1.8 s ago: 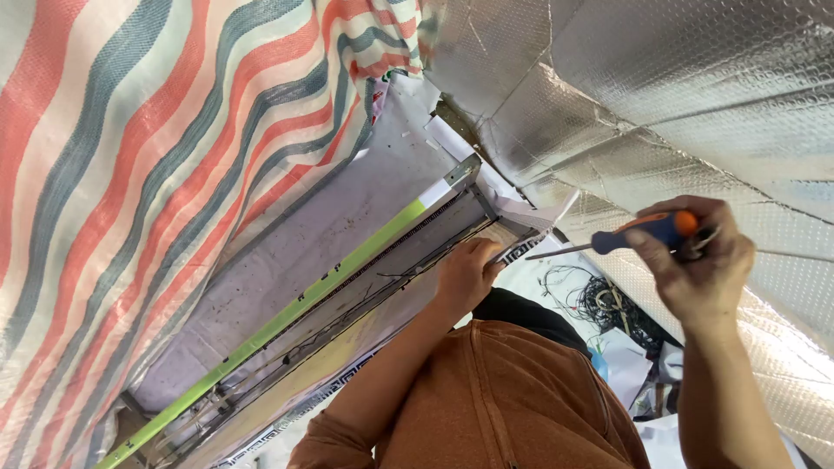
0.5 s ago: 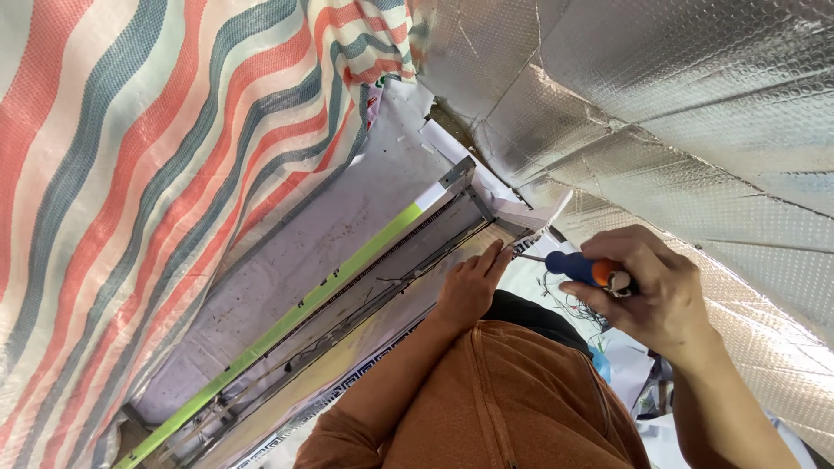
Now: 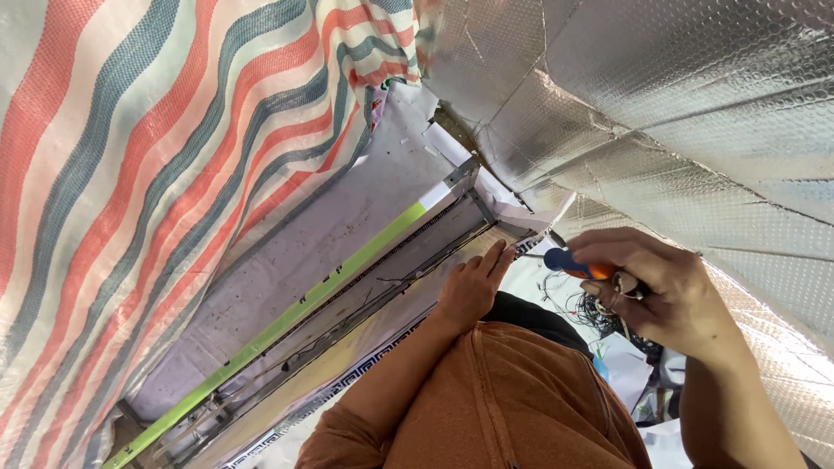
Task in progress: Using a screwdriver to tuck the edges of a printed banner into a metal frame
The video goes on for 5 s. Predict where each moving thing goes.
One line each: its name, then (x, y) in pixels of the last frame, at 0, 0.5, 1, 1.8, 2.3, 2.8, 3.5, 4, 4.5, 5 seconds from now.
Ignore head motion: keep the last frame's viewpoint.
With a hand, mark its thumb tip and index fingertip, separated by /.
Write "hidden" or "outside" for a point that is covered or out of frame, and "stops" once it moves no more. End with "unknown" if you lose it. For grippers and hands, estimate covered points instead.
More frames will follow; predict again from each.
blue and orange screwdriver: (564, 262) (560, 261) (559, 264) (575, 287) (596, 299) (613, 301) (564, 292) (555, 288) (556, 284) (562, 278)
rusty flat metal tool: (628, 284) (612, 272) (611, 278) (608, 302) (623, 316) (631, 309) (583, 292) (587, 288) (594, 292) (597, 274)
left hand: (491, 275)/(511, 249) (492, 275)/(510, 248) (488, 276)/(510, 246) (503, 246)/(495, 247) (501, 258)/(499, 227) (495, 260)/(490, 247) (496, 269)/(501, 249) (497, 268)/(509, 243) stops
right hand: (592, 287)/(578, 259) (562, 292)/(587, 256) (565, 297)/(566, 260) (567, 303)/(586, 273) (589, 317)/(594, 284) (597, 312)/(597, 285) (553, 308)/(557, 277) (552, 300)/(549, 280) (566, 306)/(554, 287) (563, 292)/(563, 263)

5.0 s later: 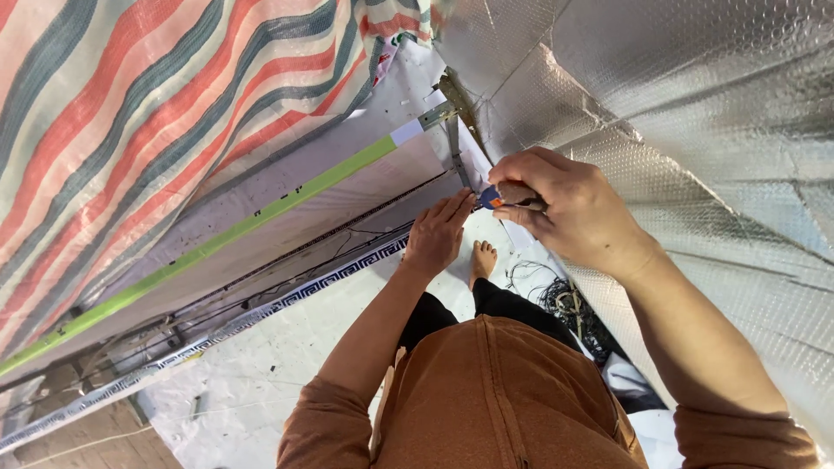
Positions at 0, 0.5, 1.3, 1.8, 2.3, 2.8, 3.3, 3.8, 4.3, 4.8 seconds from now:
blue and orange screwdriver: (491, 198) (476, 117) (413, 81) (450, 111) (436, 111) (225, 164) (297, 206) (294, 203) (251, 233) (299, 261)
metal sign frame with printed banners: (287, 241) (287, 241) (282, 241) (277, 239) (251, 224) (251, 224) (235, 247) (222, 248) (176, 245) (194, 262)
rusty flat metal tool: (524, 198) (537, 126) (450, 96) (504, 126) (505, 151) (412, 201) (399, 185) (386, 173) (362, 187) (398, 149)
left hand: (460, 227)/(472, 198) (420, 178)/(418, 148) (411, 147)/(421, 116) (375, 169)/(375, 149) (393, 171)/(374, 134) (253, 159)/(261, 143) (295, 220)/(296, 207) (300, 210)/(296, 199) (259, 217)/(264, 201) (304, 251)/(284, 240)
right hand: (490, 213)/(495, 183) (488, 129)/(510, 93) (410, 95)/(443, 63) (457, 118)/(493, 97) (502, 105)/(520, 103) (412, 172)/(415, 164) (407, 155)/(399, 155) (380, 179)/(372, 165) (364, 171)/(339, 155) (370, 173)/(352, 167)

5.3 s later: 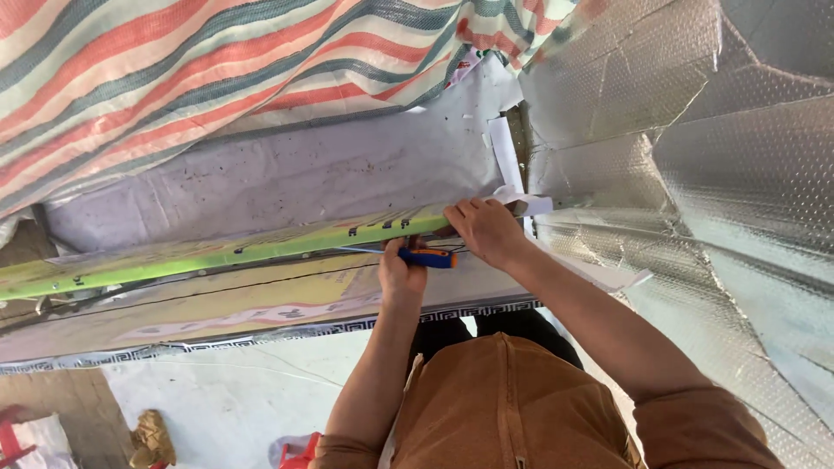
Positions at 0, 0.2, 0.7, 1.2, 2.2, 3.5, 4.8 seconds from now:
blue and orange screwdriver: (401, 254) (389, 266) (400, 240) (444, 216) (444, 217) (335, 267) (361, 268)
metal sign frame with printed banners: (287, 278) (291, 268) (300, 268) (307, 264) (307, 263) (233, 271) (262, 273)
rusty flat metal tool: (480, 221) (485, 219) (508, 211) (526, 210) (515, 210) (511, 248) (508, 254)
left hand: (406, 242)/(396, 235) (393, 252)/(378, 242) (404, 245)/(406, 225) (451, 226)/(449, 214) (453, 224)/(448, 213) (371, 262)/(370, 254) (369, 267)/(371, 256)
right hand: (462, 224)/(454, 216) (464, 221)/(457, 212) (489, 218)/(480, 211) (508, 220)/(498, 208) (502, 220)/(493, 205) (487, 237)/(482, 222) (481, 254)/(478, 233)

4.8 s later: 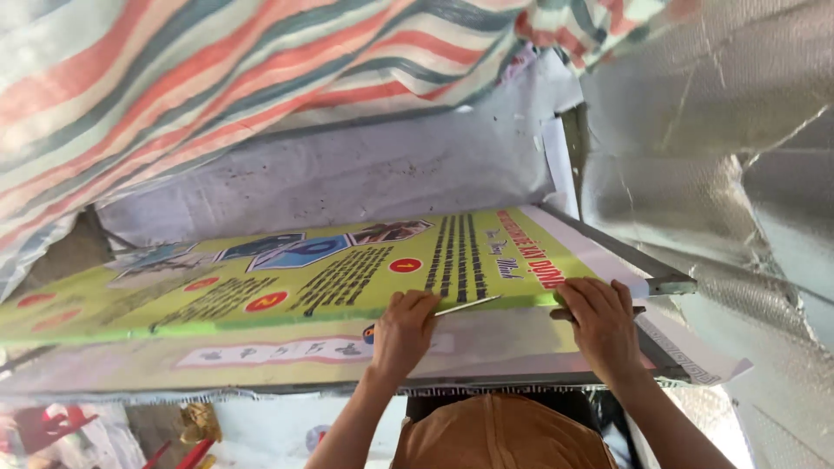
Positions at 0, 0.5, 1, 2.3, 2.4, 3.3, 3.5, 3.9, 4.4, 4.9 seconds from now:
blue and orange screwdriver: (427, 315) (329, 285) (348, 275) (399, 267) (403, 267) (436, 268) (465, 263) (463, 266) (467, 265) (495, 262)
metal sign frame with printed banners: (332, 328) (292, 320) (261, 324) (296, 319) (297, 321) (308, 313) (304, 311) (309, 315) (321, 312) (341, 309)
rusty flat metal tool: (593, 313) (538, 270) (431, 277) (505, 272) (511, 271) (550, 265) (551, 264) (566, 264) (611, 257) (616, 253)
left hand: (436, 314)/(438, 302) (340, 297)/(336, 278) (370, 285)/(369, 277) (407, 278)/(404, 271) (413, 287)/(404, 275) (446, 276)/(443, 264) (475, 274)/(473, 264) (471, 275)/(471, 264) (480, 276)/(476, 260) (507, 271)/(502, 259)
right hand: (559, 308)/(558, 286) (520, 276)/(501, 251) (399, 288)/(407, 268) (491, 284)/(486, 266) (486, 282)/(486, 266) (523, 271)/(516, 254) (522, 270)/(518, 253) (542, 267)/(532, 254) (590, 263)/(579, 244) (587, 257)/(581, 240)

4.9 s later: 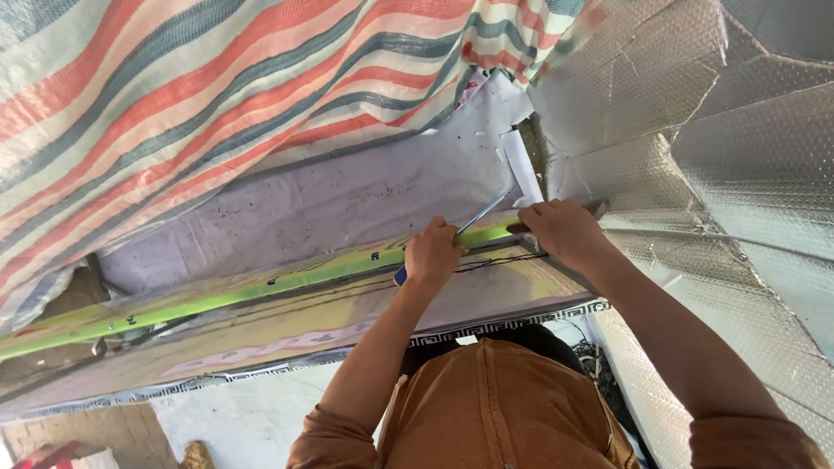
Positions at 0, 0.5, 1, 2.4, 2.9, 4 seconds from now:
blue and orange screwdriver: (450, 240) (450, 242) (446, 244) (275, 281) (269, 287) (400, 355)
metal sign frame with printed banners: (313, 297) (319, 297) (310, 298) (197, 332) (204, 331) (321, 299)
rusty flat metal tool: (556, 220) (556, 223) (536, 224) (351, 266) (348, 268) (408, 390)
left hand: (460, 246)/(455, 237) (461, 246)/(455, 234) (460, 250)/(453, 236) (286, 288)/(285, 274) (280, 288)/(272, 277) (313, 285)/(308, 266)
right hand: (532, 228)/(525, 213) (531, 226)/(524, 214) (514, 240)/(505, 220) (333, 269)/(329, 262) (325, 270)/(327, 263) (378, 383)/(404, 352)

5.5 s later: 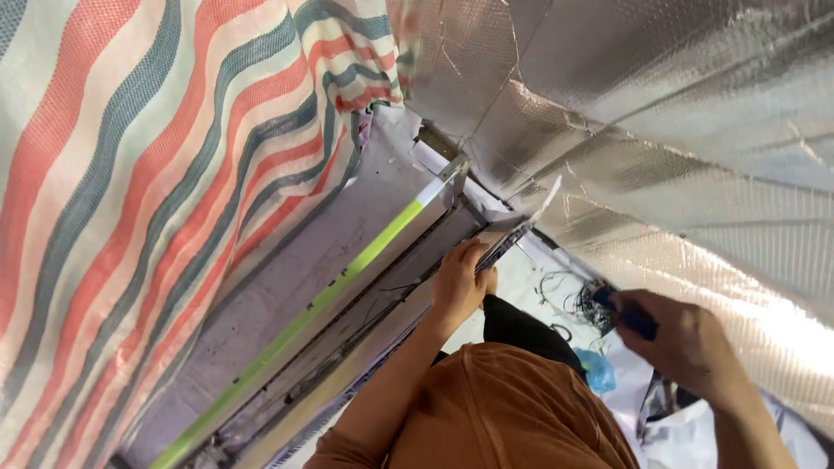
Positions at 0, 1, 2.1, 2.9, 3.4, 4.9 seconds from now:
blue and orange screwdriver: (610, 301) (615, 258) (568, 239) (579, 232) (567, 239) (565, 229)
metal sign frame with printed banners: (345, 332) (326, 348) (336, 327) stops
rusty flat metal tool: hidden hidden (584, 204) (588, 233) (570, 252) hidden
left hand: (482, 269)/(486, 247) (511, 253)/(515, 234) (515, 250)/(523, 229) (504, 244)/(499, 243) (491, 256)/(485, 248) (498, 272)/(511, 236)
right hand: (622, 328)/(614, 299) (644, 282)/(622, 252) (561, 220)/(576, 202) (560, 256)/(560, 231) (551, 265)/(566, 223) (556, 246)/(548, 223)

